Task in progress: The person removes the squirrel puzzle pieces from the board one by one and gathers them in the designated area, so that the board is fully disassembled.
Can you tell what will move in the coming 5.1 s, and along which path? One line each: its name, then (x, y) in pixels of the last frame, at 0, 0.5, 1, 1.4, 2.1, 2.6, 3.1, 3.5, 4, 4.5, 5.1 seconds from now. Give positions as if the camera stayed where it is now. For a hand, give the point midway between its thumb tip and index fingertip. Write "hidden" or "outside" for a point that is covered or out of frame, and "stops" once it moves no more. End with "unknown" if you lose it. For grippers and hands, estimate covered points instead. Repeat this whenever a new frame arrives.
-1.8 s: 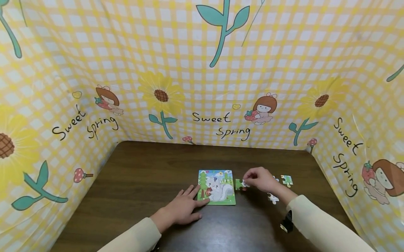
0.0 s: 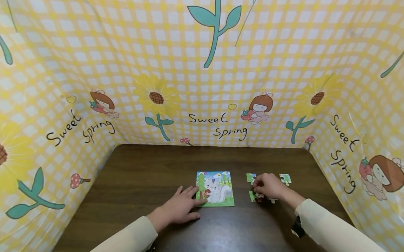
green and white tail corner puzzle piece: (227, 200) (227, 200) (227, 200) (227, 200) (227, 200) (250, 198) (283, 212) (294, 217) (298, 217) stops
left hand: (198, 206) (211, 209) (212, 213) (212, 214) unknown
right hand: (245, 188) (224, 189) (217, 193) (217, 193) (218, 189) (243, 190) (273, 202) (283, 208) (286, 209) (286, 209) (254, 187)

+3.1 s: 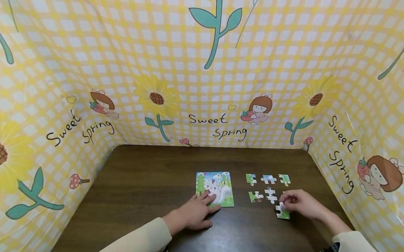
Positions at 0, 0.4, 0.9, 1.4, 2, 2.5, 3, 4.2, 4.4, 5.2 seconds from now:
green and white tail corner puzzle piece: (283, 212) (293, 217) (297, 217) stops
left hand: (211, 214) (211, 214) (211, 214) (211, 213) (207, 212) (201, 211) (200, 213) unknown
right hand: (272, 202) (282, 208) (286, 209) (285, 209) (254, 188) (217, 187) (209, 193) (206, 195) (207, 196) (213, 197)

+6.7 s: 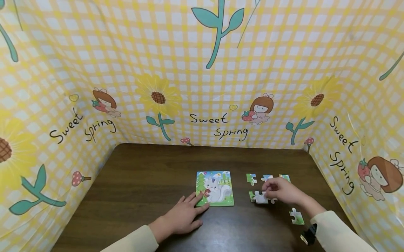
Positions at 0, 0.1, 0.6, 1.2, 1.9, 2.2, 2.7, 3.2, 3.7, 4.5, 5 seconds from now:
white squirrel body puzzle piece: (261, 199) (266, 200) (275, 210) (276, 214) stops
green and brown corner puzzle piece: (203, 200) (203, 200) (203, 200) (203, 200) (203, 200) (203, 200) (203, 200) (203, 199) (203, 199) (204, 197) (219, 193)
right hand: (256, 192) (260, 194) (269, 203) (270, 208) (264, 204) (242, 193) (205, 190) (197, 191) (197, 192) (197, 189) (213, 185)

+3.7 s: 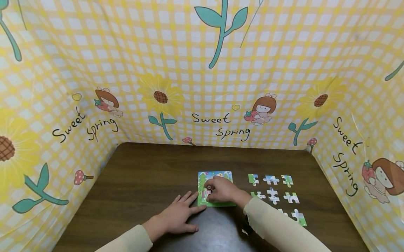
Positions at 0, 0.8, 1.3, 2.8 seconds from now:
green and brown corner puzzle piece: (205, 199) (206, 197) (221, 193) hidden
right hand: (198, 192) (198, 189) (214, 186) unknown

